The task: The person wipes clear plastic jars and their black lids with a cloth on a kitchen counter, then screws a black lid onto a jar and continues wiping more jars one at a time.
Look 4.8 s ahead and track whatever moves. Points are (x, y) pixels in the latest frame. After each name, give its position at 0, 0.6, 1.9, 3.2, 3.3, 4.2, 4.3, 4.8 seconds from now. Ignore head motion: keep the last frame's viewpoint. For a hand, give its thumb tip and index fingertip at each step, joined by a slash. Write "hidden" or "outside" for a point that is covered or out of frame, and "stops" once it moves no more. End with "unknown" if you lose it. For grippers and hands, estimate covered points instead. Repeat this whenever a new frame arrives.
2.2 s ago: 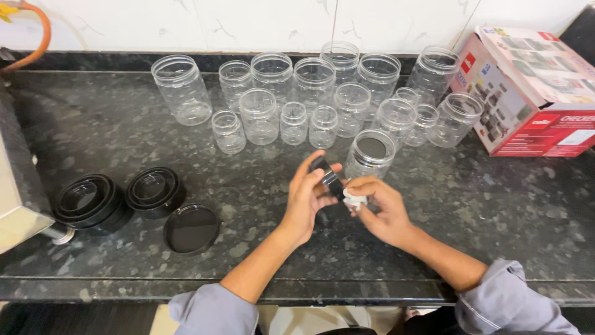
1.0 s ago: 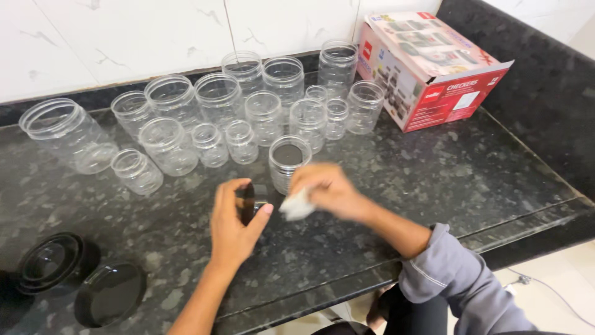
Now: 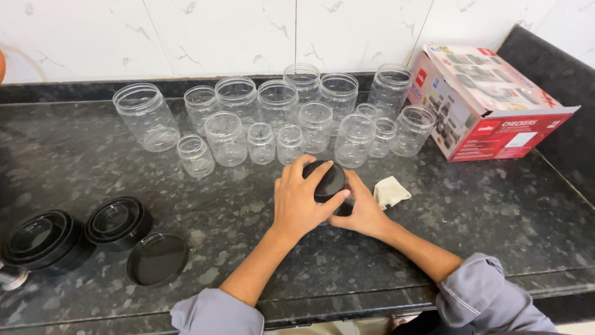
black plastic lid: (324, 179) (329, 180) (328, 181) (353, 163) (353, 163) (353, 163) (353, 163) (417, 163)
medium clear plastic jar: (331, 196) (330, 199) (329, 200) (348, 179) (348, 179) (348, 179) (348, 179) (403, 180)
large clear plastic jar: (147, 117) (147, 117) (147, 117) (147, 117) (147, 117) (99, 102) (99, 104) (293, 191)
left hand: (344, 197)/(329, 164) (340, 201)/(314, 157) (344, 199)/(300, 156) (208, 158)/(172, 152) (210, 158)/(176, 149) (126, 119)/(88, 111) (126, 136)/(93, 122) (297, 208)/(277, 172)
right hand: (328, 219)/(332, 168) (335, 216)/(338, 169) (336, 218)/(347, 160) (331, 241)/(317, 217) (329, 240)/(317, 217) (340, 221)/(340, 218) (347, 205)/(350, 197) (404, 180)/(422, 145)

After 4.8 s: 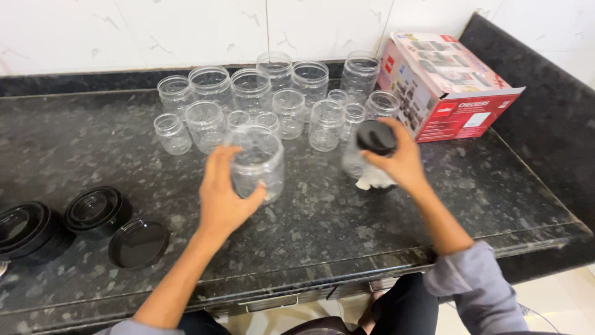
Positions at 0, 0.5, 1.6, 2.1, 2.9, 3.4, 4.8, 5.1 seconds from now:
black plastic lid: (377, 138) (440, 140) (429, 136) stops
small white cloth: (374, 180) (374, 180) (279, 158) (304, 161) (279, 157) (270, 174) (298, 138) (298, 139)
medium clear plastic jar: (365, 154) (428, 156) (417, 152) stops
large clear plastic jar: (256, 165) (275, 169) (269, 163) (282, 173) (281, 169) (280, 160) stops
left hand: (261, 183)/(239, 147) (274, 189)/(249, 136) (275, 199)/(244, 142) (284, 202)/(258, 148) (281, 201)/(253, 147) (282, 191)/(251, 152) (285, 187)/(253, 153) (283, 186)/(252, 156)
right hand: (365, 155)/(381, 121) (425, 154)/(450, 124) (292, 184)/(274, 174) (308, 157)/(299, 148) (299, 185)/(276, 169) (293, 195)/(271, 184) (315, 169)/(291, 152) (313, 166)/(293, 151)

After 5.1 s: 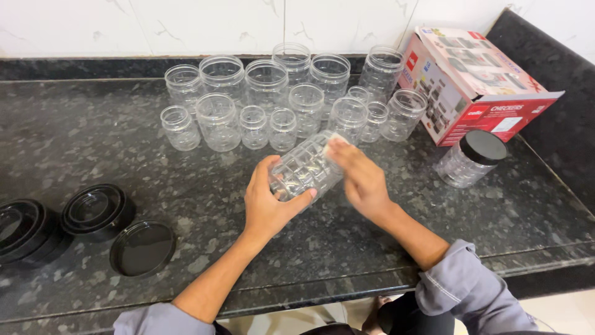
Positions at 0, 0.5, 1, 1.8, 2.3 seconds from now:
small white cloth: (334, 143) (313, 160) (299, 184) (299, 179) (316, 158)
large clear plastic jar: (307, 167) (308, 167) (309, 166) (321, 172) (314, 171)
left hand: (312, 192)/(279, 159) (311, 197)/(278, 155) (311, 198)/(278, 156) (313, 211)/(295, 159) (314, 206)/(287, 155)
right hand: (345, 172)/(326, 155) (332, 192)/(308, 176) (323, 206)/(302, 197) (326, 197)/(303, 184) (340, 178)/(317, 161)

